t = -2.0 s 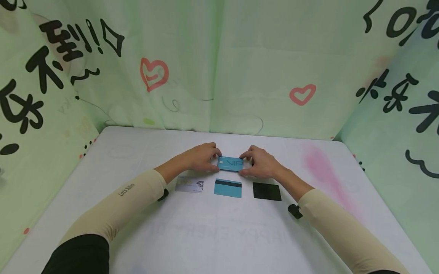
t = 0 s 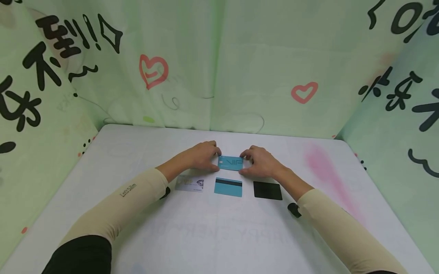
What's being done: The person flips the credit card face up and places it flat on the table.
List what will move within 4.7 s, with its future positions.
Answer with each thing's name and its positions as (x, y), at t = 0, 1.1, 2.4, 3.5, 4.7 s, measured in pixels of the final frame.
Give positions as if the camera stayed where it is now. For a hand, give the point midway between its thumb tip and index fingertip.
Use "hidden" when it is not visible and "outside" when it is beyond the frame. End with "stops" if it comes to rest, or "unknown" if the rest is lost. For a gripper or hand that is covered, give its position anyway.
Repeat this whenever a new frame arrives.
left hand: (226, 162) (226, 162) (222, 174) (225, 186) (225, 184)
right hand: (245, 164) (246, 164) (243, 183) (243, 188) (243, 188)

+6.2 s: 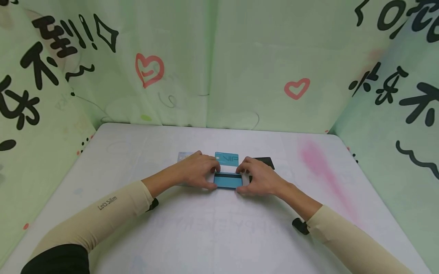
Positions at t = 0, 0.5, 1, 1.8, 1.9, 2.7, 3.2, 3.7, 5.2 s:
blue VIP card: (228, 180) (231, 181) (236, 180) (245, 179) (245, 178) (248, 176) (248, 175) (246, 174) (244, 172)
right hand: (242, 181) (244, 181) (250, 180) (258, 179) (259, 178) (259, 173) (258, 171) (250, 171) (244, 176)

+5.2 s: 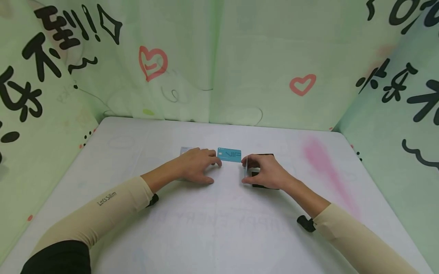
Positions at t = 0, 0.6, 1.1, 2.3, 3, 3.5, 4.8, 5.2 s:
blue VIP card: (247, 169) (245, 168) (243, 168) (242, 168) (239, 169) (238, 170) (234, 172) (233, 172)
right hand: (248, 172) (247, 171) (246, 170) (246, 170) (243, 171) (242, 172) (239, 173) (238, 174)

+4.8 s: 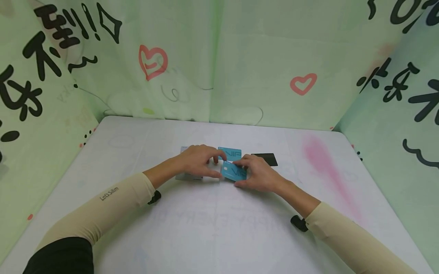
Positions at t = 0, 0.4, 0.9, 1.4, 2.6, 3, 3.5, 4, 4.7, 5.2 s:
left hand: (229, 168) (227, 169) (224, 170) (223, 173) (222, 173) (222, 173) (222, 173) (222, 174) (228, 171) (244, 161)
right hand: (239, 173) (238, 173) (238, 173) (239, 175) (240, 176) (240, 176) (242, 172) (257, 159) (275, 157) (277, 157)

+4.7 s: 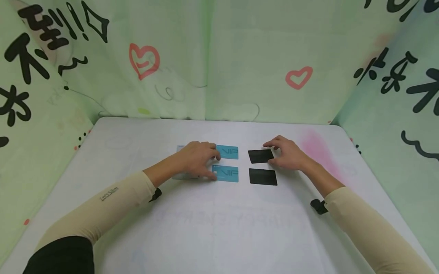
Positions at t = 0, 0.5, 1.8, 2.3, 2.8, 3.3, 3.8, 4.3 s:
left hand: (224, 169) (240, 159) (256, 156) stops

